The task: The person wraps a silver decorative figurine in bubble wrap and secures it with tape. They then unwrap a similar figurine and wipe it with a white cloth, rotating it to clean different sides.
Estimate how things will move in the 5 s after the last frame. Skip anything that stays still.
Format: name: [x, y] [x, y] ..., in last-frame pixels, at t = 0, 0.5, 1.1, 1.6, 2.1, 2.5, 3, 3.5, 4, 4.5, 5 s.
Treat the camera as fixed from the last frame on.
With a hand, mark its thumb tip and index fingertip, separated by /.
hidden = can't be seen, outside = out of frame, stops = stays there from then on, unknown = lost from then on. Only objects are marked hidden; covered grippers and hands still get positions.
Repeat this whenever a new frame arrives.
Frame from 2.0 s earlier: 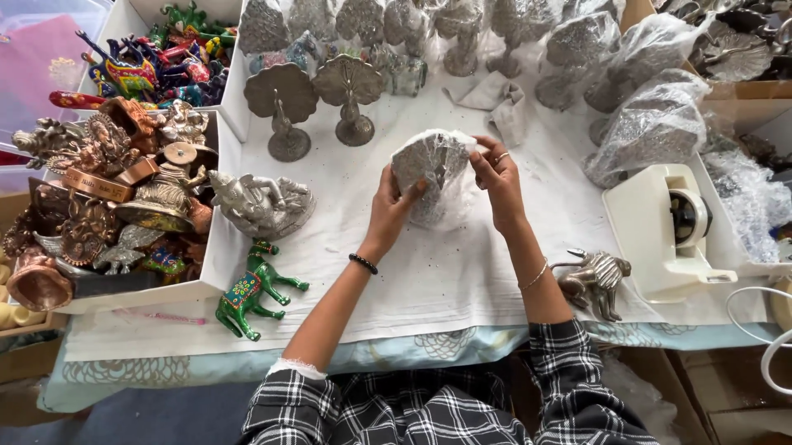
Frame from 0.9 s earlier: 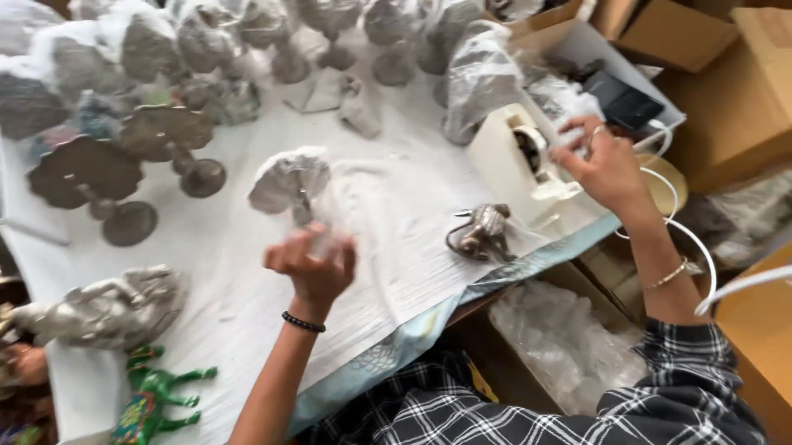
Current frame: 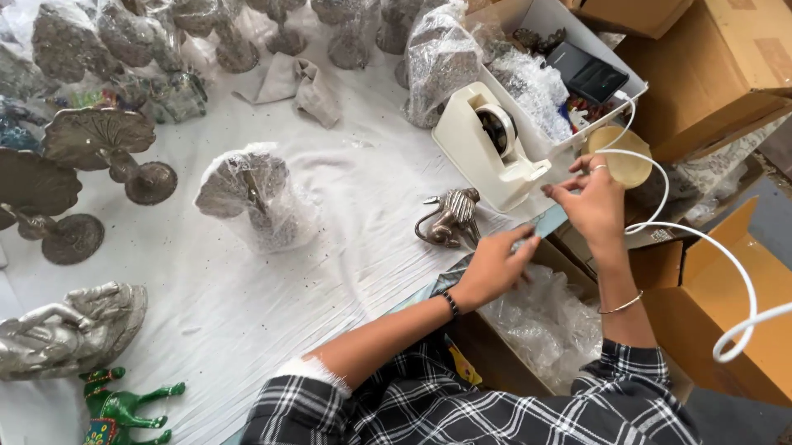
bubble-wrapped silver peacock figurine: [255, 198] [255, 198] [255, 198] [255, 198] [255, 198] [255, 198] [255, 198] [258, 200] [255, 199] [252, 195] [234, 209]
strip of clear tape: [540, 213] [557, 216] [403, 223] [305, 247] [237, 219] [217, 202] [214, 184] [221, 183] [224, 185] hidden hidden
left hand: [538, 243]/[537, 231] [526, 245]/[521, 234] [408, 254]/[390, 216] [308, 261]/[295, 230] [239, 230]/[238, 224] [213, 208]/[210, 206] [198, 194]/[201, 187] [208, 191]/[209, 194] [218, 187]/[203, 217] [201, 193]/[166, 179] [182, 213]/[206, 222]
right hand: [545, 189]/[574, 169] [574, 216]/[596, 200] [410, 236]/[412, 198] [318, 255]/[309, 216] [247, 229]/[240, 194] [229, 198]/[225, 187] [231, 183]/[220, 157] [232, 175]/[253, 147] [229, 176]/[252, 153] [229, 166]/[244, 127] [232, 192]/[227, 173]

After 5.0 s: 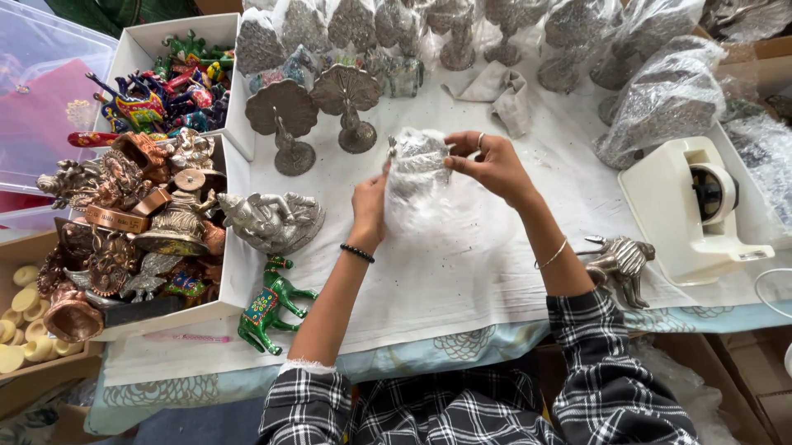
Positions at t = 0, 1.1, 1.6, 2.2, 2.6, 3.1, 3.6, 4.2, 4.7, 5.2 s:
bubble-wrapped silver peacock figurine: [417, 179] [426, 201] [405, 213] [405, 170] [415, 168] [407, 157] stops
left hand: [388, 165]/[397, 180] [402, 279]/[421, 272] [347, 183]/[359, 152] [425, 205]/[400, 178] [442, 213]/[447, 206] [416, 197]/[420, 195] [433, 197]/[431, 193] [440, 233]/[445, 223] [383, 202]/[414, 202] [389, 203]/[412, 203]
right hand: [445, 160]/[445, 144] [454, 178]/[453, 170] [434, 257]/[395, 182] [452, 193]/[456, 155] [473, 172]/[476, 165] [447, 183]/[455, 180] [453, 181]/[463, 179] [444, 203]/[437, 193] [459, 192]/[440, 203] [436, 202]/[431, 196]

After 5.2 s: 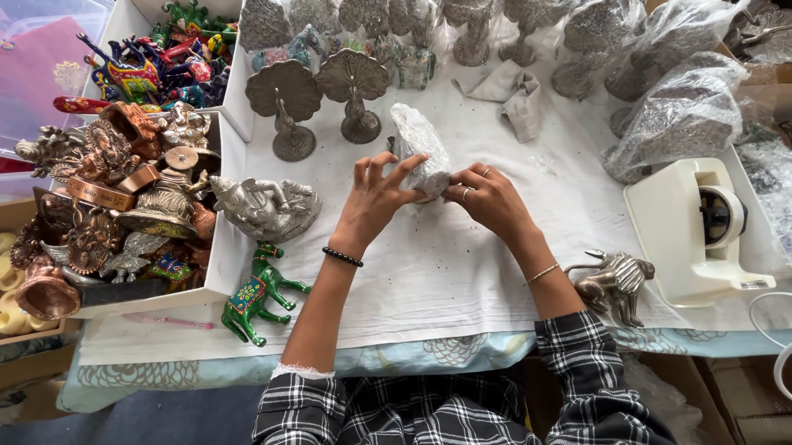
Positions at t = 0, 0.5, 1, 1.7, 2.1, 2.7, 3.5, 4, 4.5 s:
left hand: [399, 195]/[424, 197] [420, 197]/[429, 189] [421, 196]/[429, 191] [419, 199]/[435, 191] [416, 193]/[425, 190] [409, 190]/[417, 183] [403, 199]/[423, 187] [401, 198]/[423, 182] [407, 200]/[423, 180]
right hand: [448, 198]/[443, 191] [441, 191]/[442, 186] [494, 195]/[488, 181] [772, 260]/[778, 253] [749, 306]/[791, 306] [488, 249]/[497, 240] [410, 202]/[419, 191] [414, 190]/[427, 179] [419, 181]/[442, 161]

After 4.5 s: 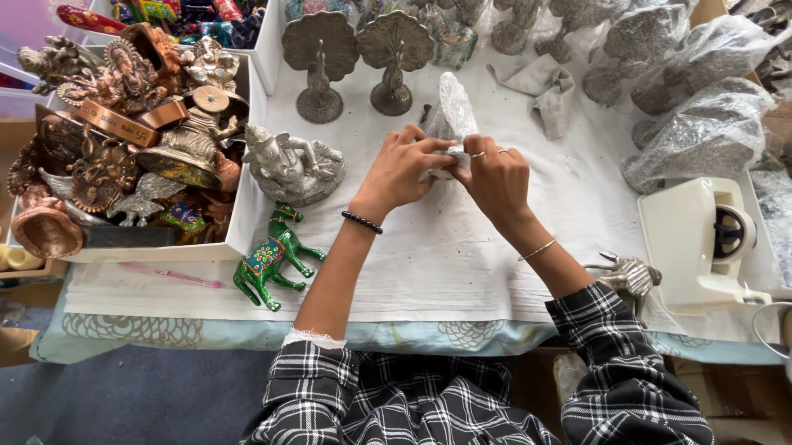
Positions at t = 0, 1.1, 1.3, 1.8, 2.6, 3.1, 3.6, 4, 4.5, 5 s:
bubble-wrapped silver peacock figurine: [453, 117] [454, 123] [442, 127] [436, 123] [436, 123] [436, 123] [436, 123] [448, 126] [450, 121] [450, 118]
left hand: [433, 180]/[454, 162] [458, 192]/[470, 150] [453, 219]/[456, 181] [450, 203]/[464, 182] [439, 197]/[465, 193] [502, 254]/[505, 223] [427, 194]/[459, 186] [427, 187]/[435, 181] [442, 173]/[447, 157] [437, 176]/[451, 153]
right hand: [447, 163]/[477, 145] outside outside [775, 285]/[790, 275] [769, 330]/outside [566, 235]/[589, 210] [494, 192]/[506, 179] [475, 203]/[482, 189] [449, 191]/[453, 175] [455, 168]/[452, 168]

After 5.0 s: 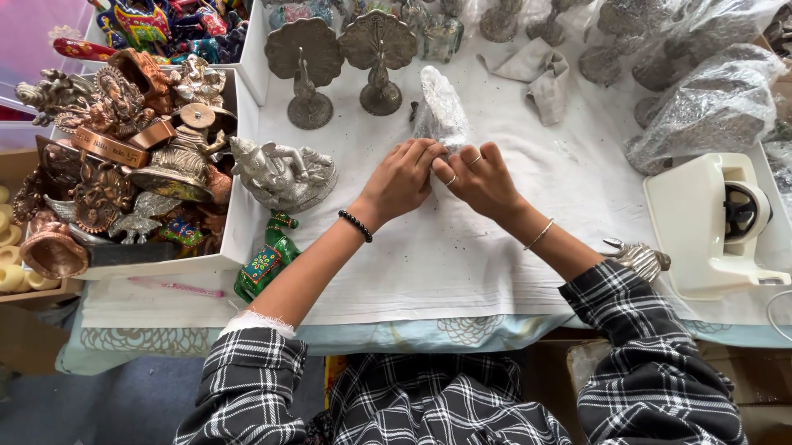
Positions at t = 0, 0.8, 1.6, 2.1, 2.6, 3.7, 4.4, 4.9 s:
bubble-wrapped silver peacock figurine: [441, 114] [441, 118] [440, 115] [440, 115] [450, 119] [439, 116] outside outside
left hand: [432, 172]/[442, 148] [438, 172]/[437, 151] [432, 162]/[436, 155] [407, 123]/[406, 122] [443, 92]/[427, 114] [428, 78]/[430, 62] outside outside
right hand: [449, 163]/[446, 163] [473, 160]/[496, 111] [443, 154]/[453, 136] [505, 109]/[488, 115] [500, 116]/[495, 111] [536, 100]/[535, 96] [451, 130]/[450, 126] [415, 144]/[417, 142]

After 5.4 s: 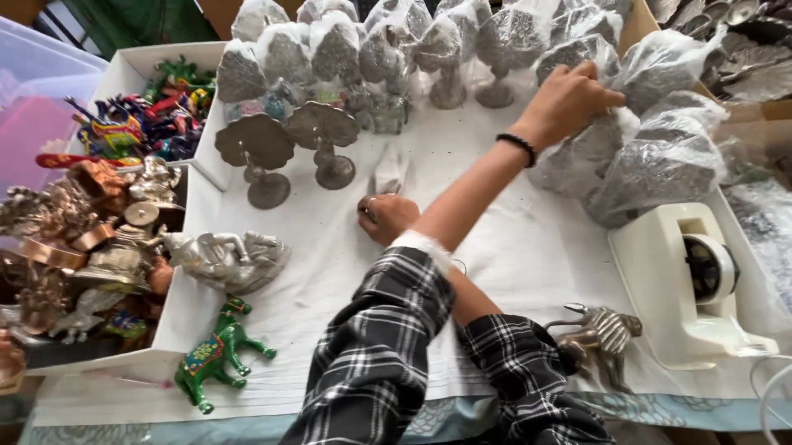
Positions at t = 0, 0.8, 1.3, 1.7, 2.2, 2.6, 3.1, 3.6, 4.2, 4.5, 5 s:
bubble-wrapped silver peacock figurine: [584, 151] [559, 132] stops
silver peacock figurine: [324, 140] [324, 140] [324, 140] [333, 169] [439, 222] [418, 228] [400, 229] [335, 216] [348, 205] [350, 215] [378, 214]
white cloth: [390, 171] [382, 188] [406, 180] [371, 178] [371, 178] [371, 178] [331, 164] [372, 202] [413, 185] [399, 189] [424, 192]
left hand: [605, 107]/[626, 104] [489, 93]/[483, 91] [350, 151]/[328, 109] [389, 166]/[380, 167] [426, 182]/[434, 188] [399, 213]/[403, 191] [344, 181]/[344, 181] [355, 208]/[364, 199] [404, 239]/[377, 204] [388, 222]/[346, 211] [376, 240]/[355, 217]
right hand: [358, 216]/[361, 210] [359, 222]/[366, 219] [397, 260]/[384, 232] [619, 412]/[595, 379] outside/[608, 444] outside/[615, 439] [442, 241]/[435, 239] [343, 243]/[330, 200] [395, 197]/[397, 177] [398, 212]/[384, 202] [413, 197]/[411, 202]

